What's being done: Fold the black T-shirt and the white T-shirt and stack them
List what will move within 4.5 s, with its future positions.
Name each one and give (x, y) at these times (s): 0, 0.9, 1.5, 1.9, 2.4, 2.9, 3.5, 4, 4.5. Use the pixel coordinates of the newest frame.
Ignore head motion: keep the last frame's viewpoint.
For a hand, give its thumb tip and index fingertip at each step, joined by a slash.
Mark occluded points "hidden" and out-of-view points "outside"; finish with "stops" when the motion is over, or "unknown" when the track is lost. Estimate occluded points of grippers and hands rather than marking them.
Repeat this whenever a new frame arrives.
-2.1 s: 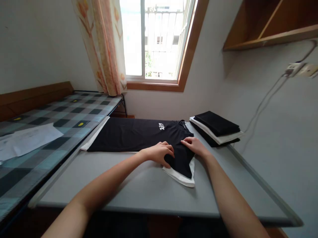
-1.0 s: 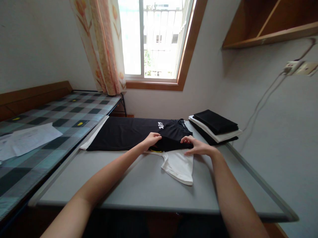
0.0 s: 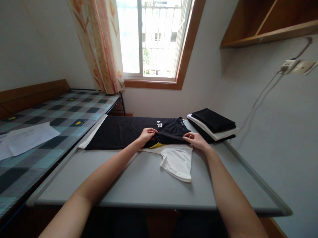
left hand: (157, 134)/(157, 133) (157, 138)/(157, 132) (161, 145)/(165, 144) (161, 146)/(163, 146) (164, 146)/(161, 147) (158, 139)/(158, 135) (157, 139)/(161, 137) (156, 137)/(159, 132) (157, 140)/(158, 136)

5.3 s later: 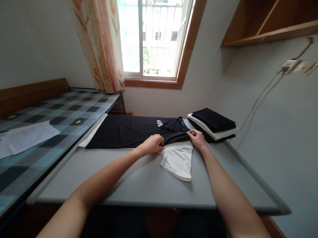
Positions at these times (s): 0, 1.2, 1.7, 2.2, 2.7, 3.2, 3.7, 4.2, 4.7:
left hand: (162, 148)/(162, 147) (162, 142)/(162, 135) (159, 141)/(163, 138) (157, 138)/(160, 135) (156, 138)/(160, 134) (156, 137)/(158, 136) (164, 146)/(166, 137) (164, 147)/(166, 137) unknown
right hand: (186, 131)/(188, 134) (186, 135)/(188, 137) (186, 136)/(188, 137) (186, 134)/(188, 136) (187, 132)/(187, 132) (187, 135)/(187, 133) (188, 135)/(186, 135) (174, 135)/(171, 130) (175, 138)/(175, 132)

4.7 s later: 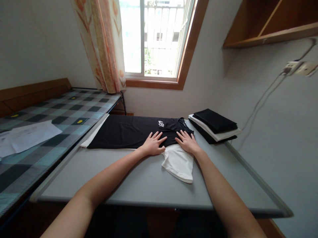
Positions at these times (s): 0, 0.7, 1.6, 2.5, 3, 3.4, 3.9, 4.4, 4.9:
right hand: (175, 139)/(176, 132) (188, 135)/(189, 137) (188, 134)/(188, 134) (191, 140)/(190, 138) (189, 139)/(191, 142) (189, 137)/(193, 141) (172, 139)/(172, 132) (174, 140)/(174, 133) (175, 142)/(174, 139)

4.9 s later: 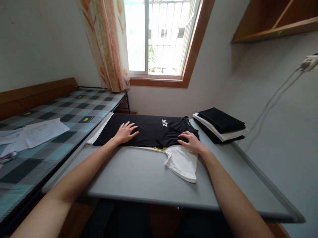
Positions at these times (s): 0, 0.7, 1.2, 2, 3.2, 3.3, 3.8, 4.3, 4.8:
black T-shirt with white and yellow print: (147, 131) (146, 136) (145, 138) (147, 129) (147, 132) stops
white T-shirt: (181, 162) (185, 175) (187, 183) (154, 167) stops
left hand: (139, 133)/(138, 128) (131, 143)/(130, 132) (119, 162)/(117, 158) (117, 127)/(116, 128) (116, 147)/(120, 139) (116, 140)/(119, 135) (108, 138)/(102, 135) unknown
right hand: (178, 141)/(177, 138) (180, 152)/(179, 142) (185, 156)/(180, 152) (183, 133)/(181, 135) (192, 142)/(196, 136) (193, 138)/(196, 132) (188, 135)/(191, 134) (188, 133)/(188, 133) (191, 135)/(191, 136)

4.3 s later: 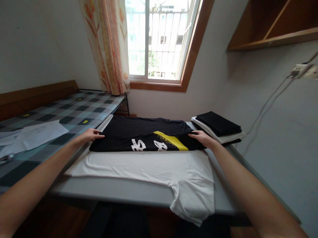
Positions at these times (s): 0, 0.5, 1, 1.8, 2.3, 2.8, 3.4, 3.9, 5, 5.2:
white T-shirt: (154, 168) (154, 168) (154, 168) (154, 168) (154, 168) (154, 168) (154, 168) (154, 168) (149, 177) (148, 180)
right hand: (187, 136)/(187, 136) (190, 138)/(190, 139) (196, 145)/(195, 147) (196, 141)/(197, 144) (195, 141)/(196, 142) (194, 140)/(196, 139) (161, 133)/(163, 136) (164, 133)/(165, 133) (186, 148)/(188, 141) (187, 152)/(189, 144)

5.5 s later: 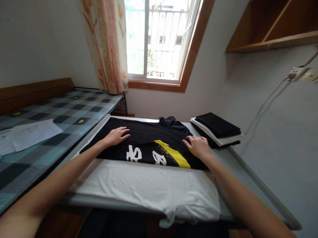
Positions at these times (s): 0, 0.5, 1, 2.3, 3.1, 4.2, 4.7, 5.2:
left hand: (130, 135)/(129, 130) (129, 129)/(127, 124) (129, 129)/(127, 124) unknown
right hand: (183, 141)/(187, 140) (177, 123)/(178, 119) (183, 123)/(181, 118) unknown

